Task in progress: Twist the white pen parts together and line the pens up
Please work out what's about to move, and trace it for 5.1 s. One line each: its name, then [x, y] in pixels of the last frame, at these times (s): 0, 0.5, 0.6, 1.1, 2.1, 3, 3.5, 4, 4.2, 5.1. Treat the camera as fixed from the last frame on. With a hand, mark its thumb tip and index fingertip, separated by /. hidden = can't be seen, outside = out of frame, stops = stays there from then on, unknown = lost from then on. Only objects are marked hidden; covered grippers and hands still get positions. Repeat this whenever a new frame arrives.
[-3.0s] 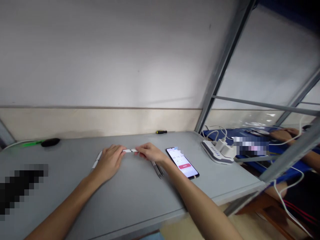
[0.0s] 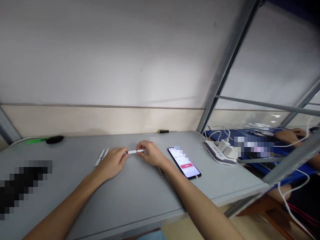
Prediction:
white pen with grey grip: [133, 152] [134, 152] [135, 150] [143, 140] [132, 151] [133, 148] [133, 149] [133, 149] [134, 148] [159, 140]
left hand: [128, 154]/[128, 156] [129, 155]/[131, 154] [128, 154]/[132, 152] [125, 150]/[130, 148] [126, 153]/[128, 153] [122, 149]/[121, 152] [124, 148]/[122, 145] [123, 147]/[123, 150] [122, 148]/[123, 149] [122, 151]/[121, 155]
right hand: [139, 153]/[137, 151] [143, 153]/[138, 152] [144, 151]/[140, 150] [146, 142]/[144, 140] [138, 152]/[133, 150] [139, 147]/[139, 154] [139, 146]/[139, 153] [139, 146]/[143, 155] [138, 147]/[141, 152] [155, 131]/[158, 127]

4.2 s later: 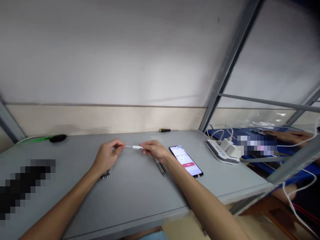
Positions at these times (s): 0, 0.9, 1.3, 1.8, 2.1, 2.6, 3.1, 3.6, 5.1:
white pen with grey grip: [135, 147] [160, 139] [159, 138] [155, 137] [154, 137] [155, 139] [150, 144] [151, 158] [155, 167]
left hand: [124, 146]/[125, 148] [124, 149]/[123, 153] [124, 150]/[123, 154] [123, 150]/[122, 155] [124, 151]/[123, 156] [122, 151]/[121, 155] [120, 151]/[119, 155] [119, 150]/[119, 150] [121, 156]/[117, 159]
right hand: [140, 145]/[143, 151] [157, 130]/[160, 126] [155, 131]/[157, 124] [151, 134]/[152, 124] [149, 135]/[151, 125] [151, 134]/[153, 126] [148, 135]/[146, 137] [144, 152]/[150, 150] [148, 151]/[149, 146]

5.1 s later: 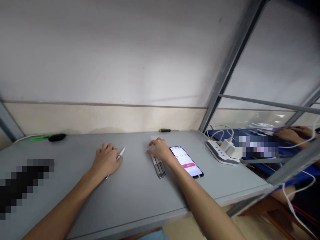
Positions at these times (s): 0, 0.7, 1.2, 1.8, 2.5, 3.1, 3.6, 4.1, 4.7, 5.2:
white pen with grey grip: [119, 156] [133, 150] [135, 151] [134, 148] [135, 154] [136, 154] [135, 153] [141, 142] [145, 140] [140, 145]
left hand: [121, 156]/[117, 159] [129, 151]/[130, 155] [126, 151]/[126, 158] [128, 150]/[127, 154] [131, 153]/[129, 158] [132, 157]/[133, 157] [129, 152]/[128, 159] [129, 149]/[133, 147] [131, 149]/[135, 148] [129, 149]/[132, 149]
right hand: [149, 151]/[149, 146] [141, 148]/[141, 149] [141, 147]/[144, 156] [139, 150]/[138, 146] [139, 157]/[134, 153] [138, 156]/[135, 157] [136, 155]/[132, 154] [142, 143]/[139, 142] [146, 138]/[142, 137] [142, 146]/[139, 146]

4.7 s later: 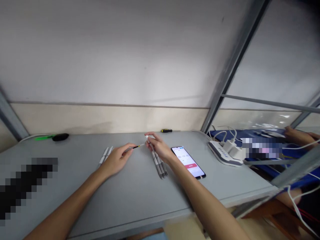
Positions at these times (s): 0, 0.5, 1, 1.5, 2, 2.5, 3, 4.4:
white pen with grey grip: [147, 139] [141, 145] [138, 150] [137, 152] [138, 148] [138, 148] [137, 148] [148, 141]
left hand: [133, 149]/[137, 147] [131, 149]/[134, 148] [131, 151]/[132, 155] [133, 152]/[134, 155] [128, 148]/[128, 150] [131, 149]/[131, 149] [129, 148]/[130, 148] [128, 151]/[126, 149]
right hand: [148, 138]/[144, 137] [144, 145]/[141, 146] [140, 152]/[135, 150] [138, 152]/[135, 151] [141, 148]/[139, 148] [141, 149]/[138, 149] [141, 148]/[137, 149] [153, 133]/[151, 136]

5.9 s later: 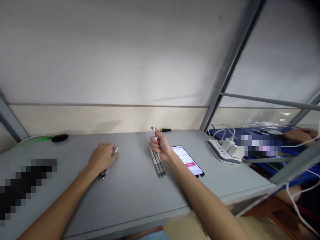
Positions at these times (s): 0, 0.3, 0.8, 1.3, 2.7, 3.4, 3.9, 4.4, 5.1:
white pen with grey grip: [157, 140] [149, 148] [149, 157] [153, 165] stops
white pen with grey grip: hidden hidden [119, 155] [118, 155] [134, 145] [133, 145] [135, 147] stops
left hand: [118, 152]/[115, 152] [119, 153]/[118, 154] [121, 154]/[122, 153] [121, 155]/[121, 154] [128, 147]/[129, 148] [126, 148]/[125, 153] [128, 149]/[128, 152] [128, 150]/[128, 153] [128, 150]/[128, 155]
right hand: [154, 131]/[152, 130] [146, 138]/[144, 135] [144, 146]/[146, 144] [147, 154]/[147, 150] [142, 140]/[143, 151] [141, 144]/[140, 148] [141, 147]/[142, 149] [142, 144]/[144, 150] [141, 151]/[140, 150]

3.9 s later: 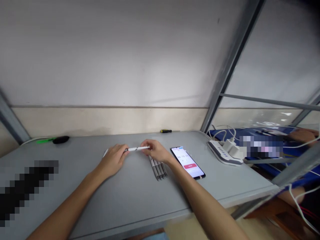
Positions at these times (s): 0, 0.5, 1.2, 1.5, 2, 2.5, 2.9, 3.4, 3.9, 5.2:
white pen with grey grip: [135, 149] [135, 149] [134, 151] [134, 152] [136, 152] [138, 148] [148, 138] [138, 149] [136, 152] [138, 148]
left hand: [128, 151]/[128, 154] [128, 151]/[128, 154] [128, 152]/[129, 157] [129, 152]/[131, 155] [130, 153]/[132, 155] [129, 151]/[135, 149] [127, 149]/[131, 148] [129, 151]/[132, 151] [131, 153]/[132, 155] [128, 147]/[127, 151]
right hand: [141, 149]/[142, 150] [142, 145]/[144, 151] [141, 152]/[141, 151] [140, 152]/[138, 154] [139, 155]/[136, 154] [145, 150]/[143, 148] [149, 142]/[147, 139] [145, 150]/[137, 146] [142, 153]/[135, 151] [143, 148]/[139, 150]

